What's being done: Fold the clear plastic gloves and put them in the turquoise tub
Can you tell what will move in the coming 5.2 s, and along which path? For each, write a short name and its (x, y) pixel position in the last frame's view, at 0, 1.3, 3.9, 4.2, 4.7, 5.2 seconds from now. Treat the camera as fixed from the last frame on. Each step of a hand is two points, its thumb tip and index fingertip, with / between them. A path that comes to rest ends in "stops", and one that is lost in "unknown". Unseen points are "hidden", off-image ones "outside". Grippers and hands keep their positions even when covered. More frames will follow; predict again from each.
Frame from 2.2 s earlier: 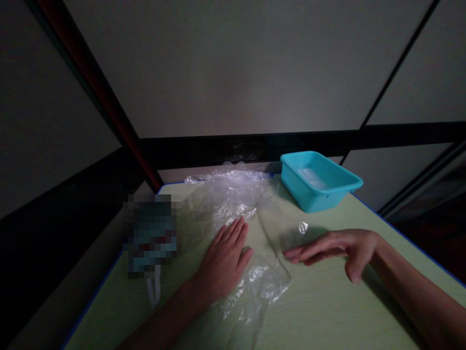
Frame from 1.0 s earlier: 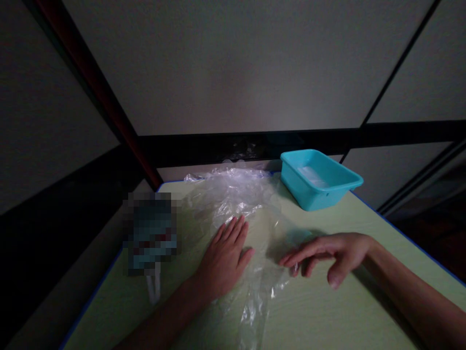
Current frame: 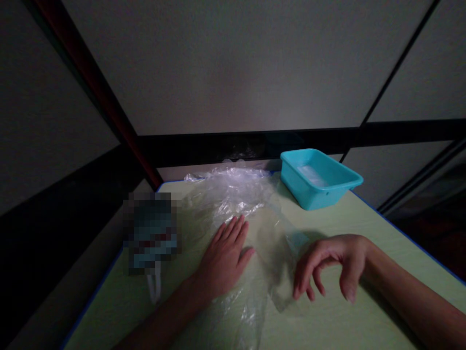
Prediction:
clear plastic glove: (262, 282) (260, 265) (292, 285) (290, 293) (282, 290) (281, 288)
left hand: (252, 249)/(250, 225) (295, 330)/(293, 320) outside (262, 274)/(275, 268) (253, 254)/(250, 227) (251, 246)/(256, 221)
right hand: (362, 313)/(299, 298) (284, 246)/(279, 246) (279, 260)/(256, 252) (287, 263)/(254, 241) (273, 267)/(262, 227) (249, 261)/(245, 218)

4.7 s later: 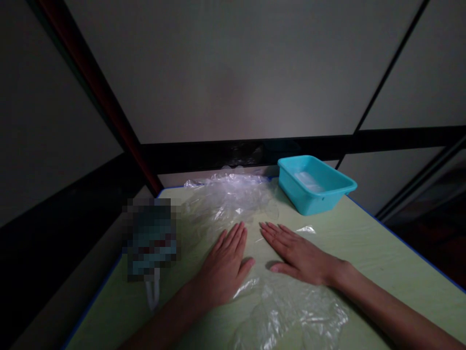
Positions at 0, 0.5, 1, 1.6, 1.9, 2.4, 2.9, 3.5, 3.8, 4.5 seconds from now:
clear plastic glove: (280, 297) (279, 294) (280, 290) (283, 288) (281, 286) (280, 289) (277, 296) (275, 287) (277, 284) (279, 286)
left hand: (251, 260)/(249, 233) (249, 252)/(254, 227) (246, 252)/(251, 228) (244, 251)/(249, 228) (243, 246)/(247, 224) (245, 247)/(243, 222) (252, 270)/(249, 241) (248, 275)/(245, 244) (247, 275)/(245, 244) outside/(329, 336)
right hand: (271, 273)/(260, 233) (247, 266)/(243, 223) (258, 282)/(250, 236) (294, 266)/(283, 230) (290, 261)/(282, 225) (296, 257)/(288, 225) (272, 266)/(263, 227) (280, 292)/(265, 244) (302, 273)/(289, 235) (304, 271)/(291, 233)

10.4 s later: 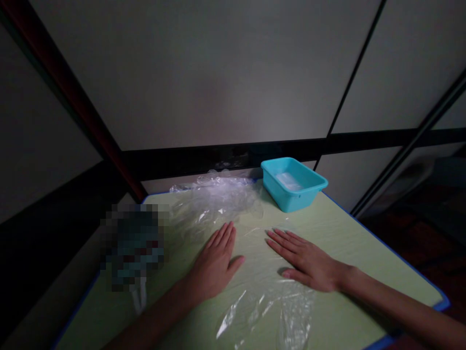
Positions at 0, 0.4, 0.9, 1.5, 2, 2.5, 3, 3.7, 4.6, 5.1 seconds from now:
clear plastic glove: (262, 284) (262, 284) (265, 283) (263, 281) (265, 276) (267, 278) (268, 280) (263, 281) (268, 276) (268, 281)
left hand: (242, 258)/(236, 231) (246, 267)/(237, 231) (247, 268)/(237, 231) (244, 268)/(236, 231) (244, 270)/(234, 231) (242, 267)/(231, 231) unknown

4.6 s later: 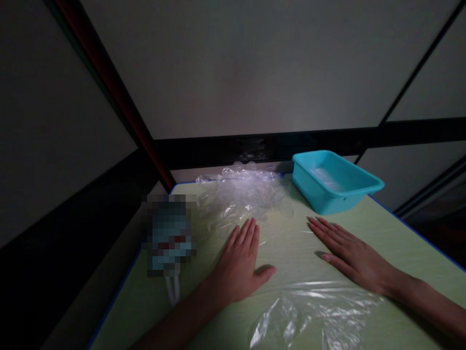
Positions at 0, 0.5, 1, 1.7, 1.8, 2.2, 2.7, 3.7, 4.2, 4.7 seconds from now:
clear plastic glove: (302, 284) (300, 289) (298, 289) (300, 288) (299, 288) (293, 286) (288, 283) (283, 277) stops

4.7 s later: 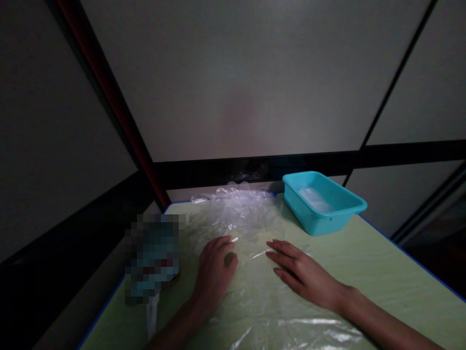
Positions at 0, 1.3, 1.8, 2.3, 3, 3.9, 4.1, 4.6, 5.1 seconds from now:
clear plastic glove: (273, 307) (276, 310) (281, 315) stops
left hand: (231, 254)/(237, 246) (249, 267)/(258, 261) (260, 312)/(268, 267) outside/(263, 289) outside/(258, 290) (249, 288)/(256, 294) (246, 292)/(255, 295) (243, 298)/(251, 297) (254, 287)/(255, 292)

